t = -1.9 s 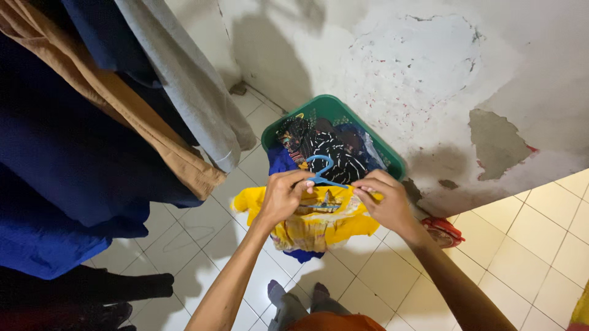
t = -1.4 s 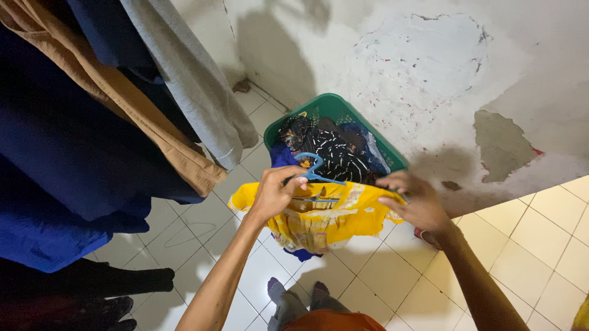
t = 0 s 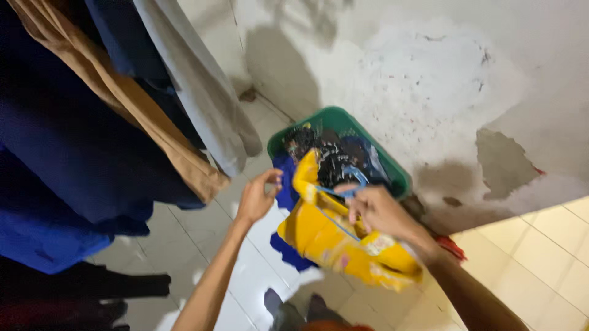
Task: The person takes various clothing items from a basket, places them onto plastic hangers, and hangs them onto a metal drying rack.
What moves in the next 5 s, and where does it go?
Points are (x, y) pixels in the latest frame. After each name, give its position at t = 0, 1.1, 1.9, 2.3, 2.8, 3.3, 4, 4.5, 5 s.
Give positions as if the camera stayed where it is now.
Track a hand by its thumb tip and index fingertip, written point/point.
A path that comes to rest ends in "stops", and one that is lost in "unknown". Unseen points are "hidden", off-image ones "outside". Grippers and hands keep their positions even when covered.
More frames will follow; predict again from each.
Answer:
yellow floral dress: (342, 237) (303, 193) (201, 33) (176, 1) outside stops
blue plastic hanger: (348, 195) (247, 88) outside outside outside outside hidden hidden hidden
blue plastic hanger: hidden hidden hidden hidden outside outside outside (321, 106) (353, 207)
left hand: (279, 186)/(280, 171) (239, 160)/(241, 150) (179, 59)/(139, 43) (191, 85)/(168, 57) (198, 99)/(187, 77) (219, 105)/(222, 101) (227, 87)/(230, 92) (316, 134)/(309, 111) (338, 222)/(337, 209)
right hand: (352, 203)/(356, 215) (286, 107)/(280, 77) outside outside outside outside outside (327, 156)/(329, 156) (371, 201)/(363, 200)

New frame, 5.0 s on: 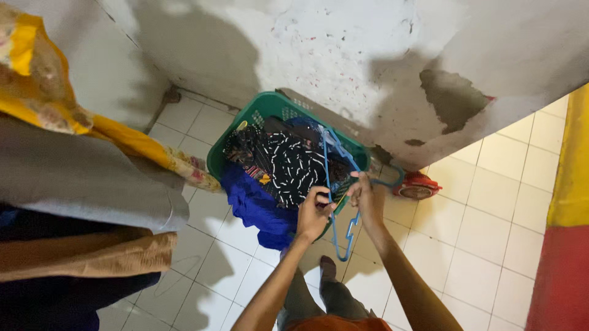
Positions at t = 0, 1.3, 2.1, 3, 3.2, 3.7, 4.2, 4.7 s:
blue plastic hanger: (344, 184) (316, 162) (341, 162) (358, 147) (361, 145) (321, 160) (338, 157) (340, 171)
black garment with white stripes: (294, 167) (300, 155) (300, 167) (300, 190) (301, 187) (289, 175) (311, 171) (311, 182)
left hand: (333, 206)/(328, 193) (303, 167)/(301, 168) (287, 162)/(285, 150) (273, 190)/(275, 178) (258, 172)/(256, 170) (289, 141)/(291, 143) (305, 161)/(304, 144) (297, 150)/(290, 154)
right hand: (361, 174)/(352, 174) (296, 183)/(309, 182) (328, 171)/(340, 174) (344, 158)/(350, 169) (347, 158)/(355, 169) (303, 184)/(316, 176) (329, 161)/(330, 166) (327, 166)/(339, 180)

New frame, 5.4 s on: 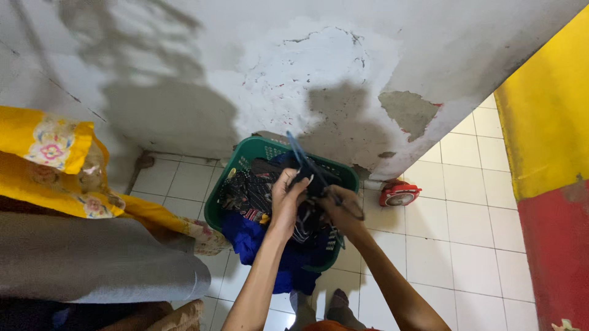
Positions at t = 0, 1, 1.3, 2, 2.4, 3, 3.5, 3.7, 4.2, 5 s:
blue plastic hanger: (318, 179) (359, 167) (348, 167) (336, 177) (319, 185) (343, 153) (349, 164) (326, 165) (319, 154) (374, 169)
black garment with white stripes: (308, 202) (322, 207) (322, 219) (315, 214) (310, 218) (310, 195) (301, 200) (297, 207) (314, 207) (302, 198)
left hand: (304, 179)/(303, 182) (293, 211)/(301, 210) (304, 244)/(312, 234) (302, 193)/(295, 189) (303, 207)/(302, 198) (281, 196)/(281, 193) (269, 182)/(272, 178) (281, 184)/(287, 184) (306, 226)/(306, 212) (260, 181)/(257, 183)
right hand: (318, 199)/(322, 203) (367, 189)/(362, 186) (355, 192)/(350, 192) (336, 188)/(347, 192) (323, 202)/(326, 196) (337, 167)/(354, 178) (342, 169)/(348, 173) (327, 182)/(329, 181) (321, 178)/(331, 183) (365, 173)/(373, 181)

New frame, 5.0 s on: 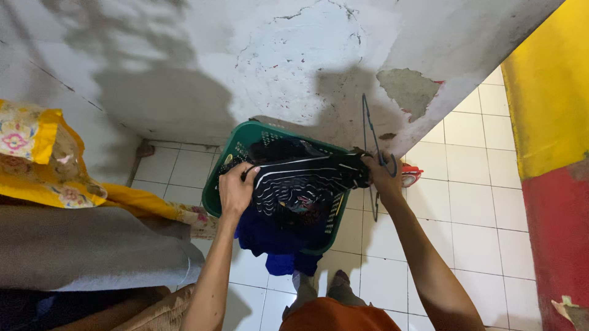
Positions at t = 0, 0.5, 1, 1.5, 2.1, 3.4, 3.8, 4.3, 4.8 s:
blue plastic hanger: (374, 154) (351, 164) (324, 187) (334, 158) (354, 149) (373, 145) (308, 174) (313, 200) (315, 175)
black garment with white stripes: (299, 184) (288, 193) (294, 185) (319, 192) (317, 186) (296, 176) (292, 195) (311, 216) (315, 201)
left hand: (257, 168)/(254, 169) (273, 153)/(275, 162) (269, 141)/(267, 146) (284, 169)/(269, 157) (283, 190)/(286, 187) (255, 161)/(255, 153) (276, 179)/(268, 169) (332, 245)/(332, 223) (290, 192)/(290, 193)
right hand: (364, 158)/(372, 167) (342, 170)/(341, 172) (321, 200)/(325, 205) (326, 166)/(336, 172) (342, 153)/(350, 160) (360, 151)/(363, 154) (316, 184)/(315, 190) (297, 195)/(299, 195) (318, 191)/(320, 186)

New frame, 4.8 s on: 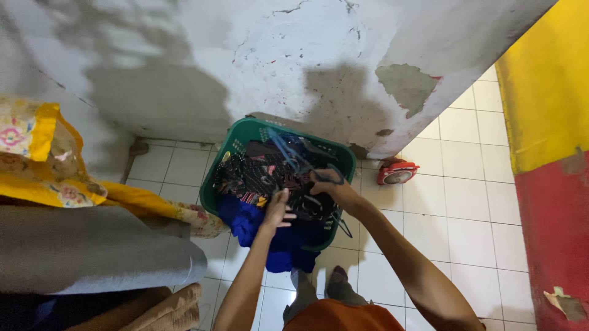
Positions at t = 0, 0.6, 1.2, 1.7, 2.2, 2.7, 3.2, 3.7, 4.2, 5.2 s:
blue plastic hanger: (310, 175) (340, 184) (322, 213) (328, 185) (345, 180) (344, 177) (315, 181) (336, 147) (341, 138) (349, 140)
black garment with white stripes: (311, 200) (294, 207) (300, 222) (300, 219) (299, 197) (294, 195) (297, 214) (294, 199) (296, 191) (292, 186)
left hand: (285, 191)/(285, 193) (272, 189)/(274, 186) (286, 190)/(292, 186) (288, 209)/(285, 204) (270, 168)/(267, 162) (274, 165)/(267, 158) (301, 193)/(304, 188) (269, 182)/(270, 174) (257, 156)/(262, 150) (272, 141)/(276, 136)
right hand: (314, 190)/(316, 185) (339, 186)/(337, 199) (315, 199)/(315, 209) (315, 202)/(322, 198) (332, 189)/(340, 187) (339, 184)/(342, 190) (308, 194)/(307, 187) (322, 162)/(334, 162) (330, 150)/(341, 151) (344, 138)/(346, 138)

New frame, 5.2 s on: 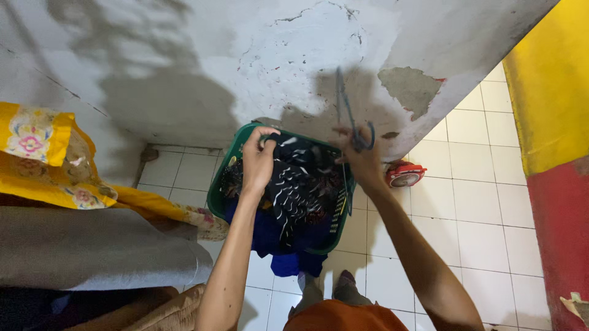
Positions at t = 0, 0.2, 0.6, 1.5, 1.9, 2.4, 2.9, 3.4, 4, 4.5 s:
blue plastic hanger: (350, 138) (331, 185) (320, 220) (332, 158) (358, 166) (358, 197) (349, 199) (335, 195) (316, 186) (325, 181)
black garment with white stripes: (294, 184) (287, 188) (294, 188) (313, 195) (313, 192) (303, 198) (298, 198) (294, 195) (298, 191) (303, 177)
left hand: (274, 141)/(278, 136) (274, 143)/(279, 139) (268, 151)/(272, 145) (315, 195)/(315, 181) (291, 194)/(291, 185) (263, 169)/(260, 162) (256, 170)/(252, 167) (273, 154)/(267, 149) (300, 175)/(297, 168) (320, 193)/(315, 186)
right hand: (344, 135)/(346, 135) (323, 181)/(321, 180) (316, 199)/(314, 196) (313, 174)/(327, 174) (345, 180)/(348, 173) (351, 199)/(350, 198) (344, 214)/(351, 213) (349, 202)/(345, 207) (320, 192)/(319, 196) (330, 182)/(329, 181)

